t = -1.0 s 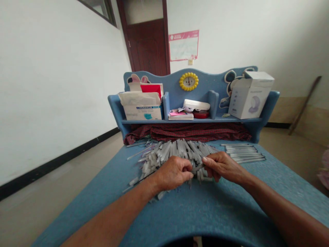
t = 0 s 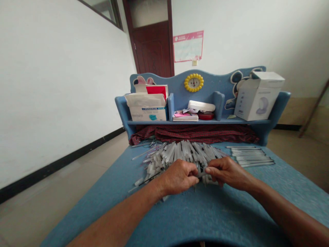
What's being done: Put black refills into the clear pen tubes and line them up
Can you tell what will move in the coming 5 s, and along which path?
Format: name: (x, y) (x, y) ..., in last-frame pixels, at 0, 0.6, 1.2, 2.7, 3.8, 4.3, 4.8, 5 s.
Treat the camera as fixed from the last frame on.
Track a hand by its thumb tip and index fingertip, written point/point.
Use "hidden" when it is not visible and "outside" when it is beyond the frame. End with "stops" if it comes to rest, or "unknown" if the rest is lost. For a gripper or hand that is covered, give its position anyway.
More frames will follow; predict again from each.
clear pen tube with black refill: (203, 175) (201, 174) (201, 173) (205, 165) (202, 165) (221, 157) (236, 160) (231, 166)
left hand: (196, 182)/(197, 182) (196, 181)/(196, 181) (195, 179)/(195, 181) (195, 172)/(193, 172) (195, 179)/(192, 180) (199, 167)/(194, 177) (199, 174)/(198, 180) (204, 182)/(204, 182)
right hand: (204, 170)/(213, 180) (204, 174)/(212, 180) (204, 171)/(214, 178) (209, 155)/(221, 171) (206, 168)/(208, 171) (235, 153)/(233, 158) (243, 163)/(242, 165) (238, 169)/(236, 171)

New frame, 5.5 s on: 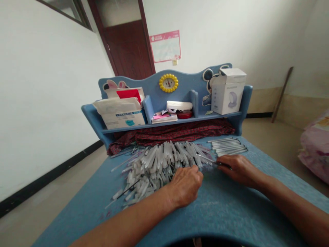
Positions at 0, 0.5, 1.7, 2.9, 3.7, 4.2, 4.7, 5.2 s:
clear pen tube with black refill: (213, 163) (215, 161) (208, 171) (214, 169) (214, 161) (229, 148) (223, 149) (228, 152)
clear pen cap: hidden (198, 170) (189, 154) (202, 158) (204, 160) (218, 152) (215, 151) (210, 149)
left hand: (195, 183)/(198, 184) (192, 178)/(201, 175) (188, 156)/(184, 152) (196, 159)/(192, 163) (199, 161)/(198, 163) (187, 174)/(187, 176) (176, 170)/(177, 171) (174, 170)/(175, 176)
right hand: (218, 166)/(217, 168) (219, 167)/(216, 168) (215, 180)/(212, 181) (215, 173)/(218, 181) (219, 163)/(217, 166) (237, 146)/(233, 149) (221, 147)/(218, 151) (197, 162)/(201, 163)

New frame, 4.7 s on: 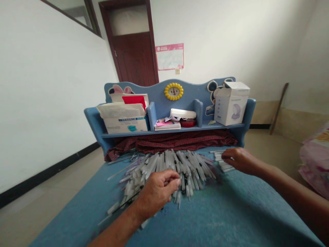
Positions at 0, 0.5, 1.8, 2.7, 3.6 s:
clear pen tube with black refill: (229, 161) (241, 169) stops
left hand: (181, 182)/(181, 184) (179, 183)/(180, 189) (180, 192)/(186, 183) (180, 198)/(180, 204) (175, 188)/(178, 193)
right hand: (226, 159)/(224, 163) (201, 174)/(205, 175) (194, 197)/(199, 203) (196, 176)/(200, 183) (200, 165)/(203, 169)

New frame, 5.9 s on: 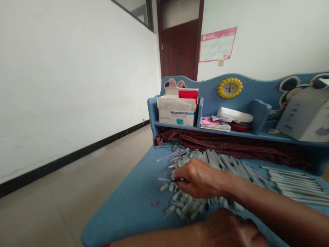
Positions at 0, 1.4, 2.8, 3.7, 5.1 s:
thin black pen refill: (176, 180) (243, 176) (251, 178) (253, 189) hidden
clear pen tube: hidden (235, 186) (239, 185) (241, 194) (232, 179)
left hand: (255, 242)/(243, 240) (240, 189)/(239, 193) (239, 190)/(238, 194) (243, 200)/(243, 203) (231, 182)/(229, 185)
right hand: (182, 183)/(184, 187) (253, 174)/(243, 171) (258, 180)/(260, 183) (261, 193)/(261, 192) (241, 181)/(240, 179)

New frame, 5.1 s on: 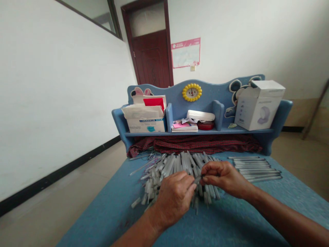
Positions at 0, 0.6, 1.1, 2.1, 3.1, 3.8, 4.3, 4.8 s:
clear pen tube: (196, 181) (198, 182) (198, 181) (200, 182) (201, 185) (203, 179) (204, 178) (206, 184)
left hand: (195, 185)/(195, 188) (195, 186)/(195, 189) (195, 186)/(196, 188) (196, 188)/(196, 190) (197, 189)/(197, 193) (196, 187)/(198, 188) (198, 188)/(198, 193) (204, 193)/(204, 198)
right hand: (202, 182)/(203, 179) (201, 179)/(208, 188) (202, 178)/(208, 186) (203, 178)/(208, 186) (202, 181)/(212, 191) (205, 171)/(216, 184) (208, 171)/(209, 176) (206, 183)/(205, 182)

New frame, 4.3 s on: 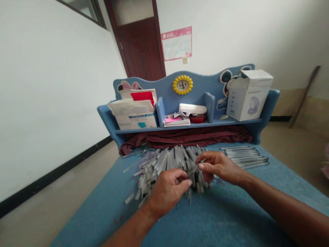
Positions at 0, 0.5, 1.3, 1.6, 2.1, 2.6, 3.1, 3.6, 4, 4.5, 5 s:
clear pen tube: (194, 172) (195, 177) (218, 164) (219, 163) (218, 163) (211, 166) (208, 166) (206, 166) (207, 167) (199, 170) (238, 149)
clear pen cap: hidden hidden hidden hidden (202, 185) (192, 182) (193, 180) (193, 180) (196, 181) hidden hidden
left hand: (188, 182)/(189, 186) (193, 186)/(194, 191) (201, 195)/(202, 195) (201, 195)/(200, 197) (199, 187)/(201, 187) (195, 183)/(197, 182) (194, 182)/(197, 183) (193, 183)/(196, 189) (195, 185)/(196, 194) (195, 181)/(195, 189) (199, 187)/(199, 194)
right hand: (197, 165)/(199, 169) (195, 177)/(194, 175) (220, 151)/(222, 152) (221, 151)/(222, 152) (220, 152)/(222, 153) (218, 153)/(219, 153) (215, 155)/(215, 156) (212, 155)/(212, 159) (211, 156)/(212, 162) (206, 172)/(199, 172) (247, 149)/(240, 150)

